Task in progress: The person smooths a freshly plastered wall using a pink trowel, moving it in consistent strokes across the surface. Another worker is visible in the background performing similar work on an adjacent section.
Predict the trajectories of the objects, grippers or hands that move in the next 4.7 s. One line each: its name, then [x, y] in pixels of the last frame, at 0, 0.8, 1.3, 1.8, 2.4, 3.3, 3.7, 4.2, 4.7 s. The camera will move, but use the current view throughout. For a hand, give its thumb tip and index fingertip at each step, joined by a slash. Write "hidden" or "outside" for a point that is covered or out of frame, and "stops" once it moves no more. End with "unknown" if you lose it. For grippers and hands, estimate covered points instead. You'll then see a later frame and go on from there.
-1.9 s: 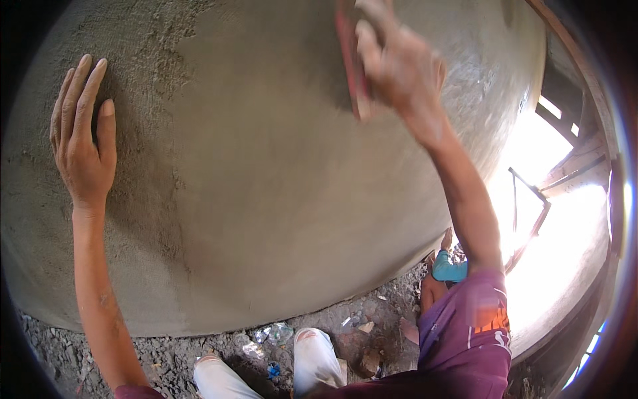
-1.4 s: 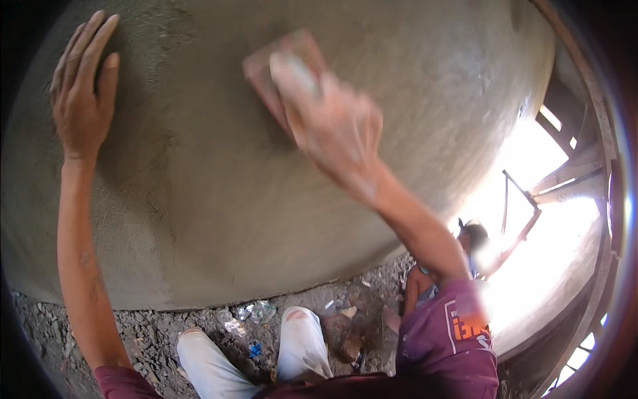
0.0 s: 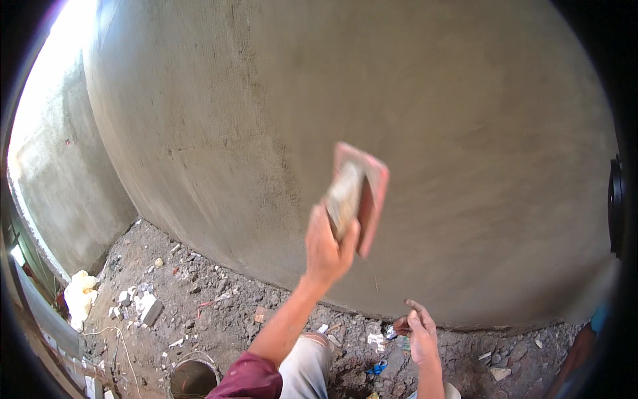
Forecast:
pink plastering trowel: [357, 199] [320, 78] [325, 74] [330, 71] [376, 122] [315, 95] [312, 63] [349, 93] [356, 136]
left hand: [354, 224]/[330, 196] [324, 77]/[292, 51] outside [332, 79]/[311, 45] [380, 135]/[361, 99] [321, 93]/[292, 65] [315, 53]/[286, 33] [352, 90]/[317, 58] [366, 138]/[345, 103]
right hand: [411, 311]/[406, 303] [401, 327]/[407, 320] [400, 333]/[406, 324] [383, 335]/[392, 327] [384, 333]/[391, 324] [379, 343]/[386, 333] [377, 344]/[383, 335] [378, 343]/[384, 333] [378, 348]/[387, 337]

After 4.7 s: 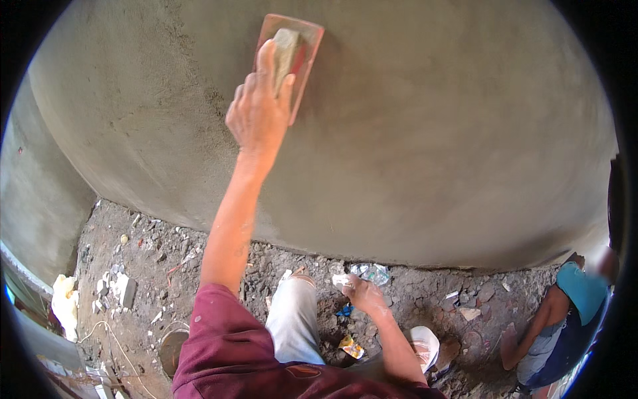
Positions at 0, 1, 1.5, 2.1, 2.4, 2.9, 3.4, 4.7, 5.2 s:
pink plastering trowel: [284, 70] [238, 42] [261, 97] [279, 141] [304, 102] [321, 155] hidden [320, 171] [359, 190]
left hand: [296, 71]/[269, 37] [216, 30]/[179, 16] [258, 105]/[224, 88] [283, 140]/[255, 119] [301, 102]/[278, 83] [327, 174]/[312, 152] [250, 15]/[220, 0] [323, 178]/[303, 158] [362, 208]/[348, 184]
right hand: [341, 289]/[348, 277] [347, 299]/[353, 283] [352, 300]/[357, 287] [354, 301]/[359, 287] [355, 301]/[361, 287] [352, 297]/[359, 285] [356, 292]/[362, 279] [361, 287]/[367, 274] [377, 276]/[385, 264]

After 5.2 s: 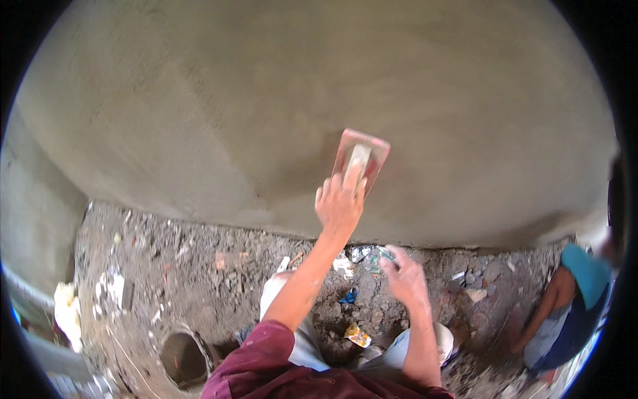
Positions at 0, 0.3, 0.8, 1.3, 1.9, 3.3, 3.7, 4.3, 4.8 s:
pink plastering trowel: [358, 168] [340, 251] [378, 230] [502, 49] [499, 86] [541, 49] hidden hidden hidden
left hand: [362, 187]/[346, 162] [332, 255]/[326, 228] [283, 204]/[286, 166] [139, 71]/[124, 63] [135, 73]/[120, 65] [135, 74]/[121, 66] [139, 71]/[127, 62] unknown
right hand: [383, 261]/[389, 248] [375, 244]/[361, 246] [397, 237]/[389, 206] [507, 55]/[538, 44] [500, 97]/[532, 82] unknown

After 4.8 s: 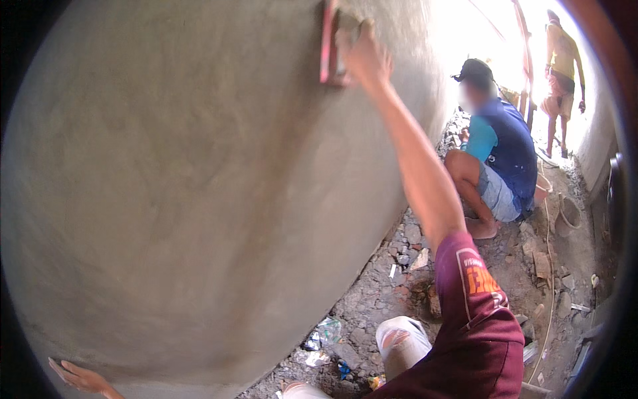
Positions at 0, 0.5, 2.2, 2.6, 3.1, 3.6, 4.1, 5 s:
pink plastering trowel: [337, 42] [347, 29] [222, 68] outside [213, 28] [159, 69] [175, 13] outside
right hand: [331, 38]/[363, 26] [351, 1]/[357, 6] [220, 79]/[207, 57] outside [204, 36]/[192, 17] [166, 79]/[132, 70] [211, 4]/outside outside

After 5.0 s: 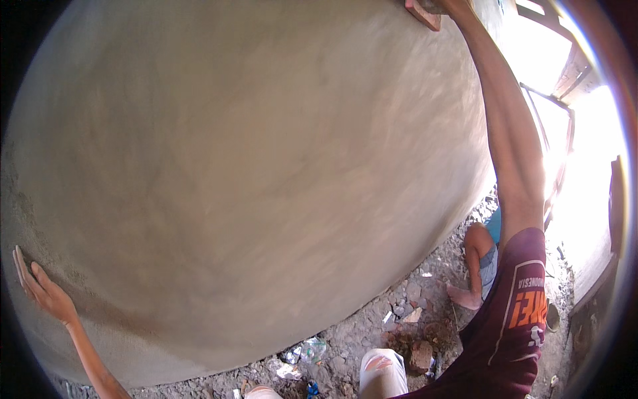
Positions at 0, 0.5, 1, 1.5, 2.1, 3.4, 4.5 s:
pink plastering trowel: [424, 12] [390, 36] [430, 43] [414, 65] [340, 80] [307, 221] [303, 381]
right hand: outside [394, 34]/[390, 22] [417, 37]/[416, 21] [395, 52]/[388, 31] [342, 50]/[344, 34] [308, 227]/[310, 207] [323, 380]/[306, 379]

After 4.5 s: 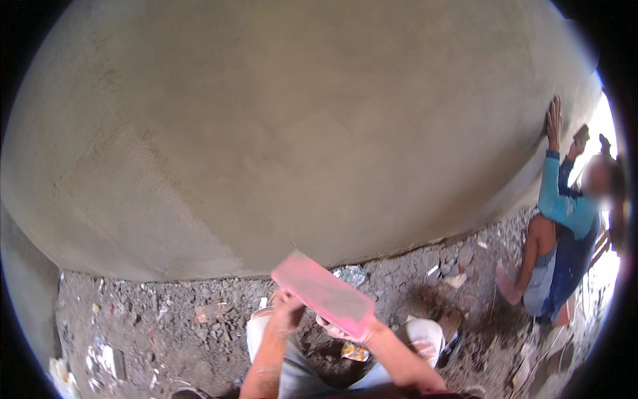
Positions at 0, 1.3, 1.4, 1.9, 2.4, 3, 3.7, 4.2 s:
pink plastering trowel: [323, 294] [264, 118] [236, 72] [202, 96] [229, 15] outside [243, 8] outside
left hand: [301, 298]/[301, 274] [272, 109]/[270, 80] [252, 47]/[248, 19] [202, 58]/[189, 38] outside outside outside outside
right hand: [342, 301]/[327, 294] [364, 294]/[361, 289] [364, 287]/[364, 279] [355, 277]/[355, 268] [358, 272]/[361, 264] [359, 275]/[362, 267] [351, 277]/[355, 268] [352, 276]/[355, 266]

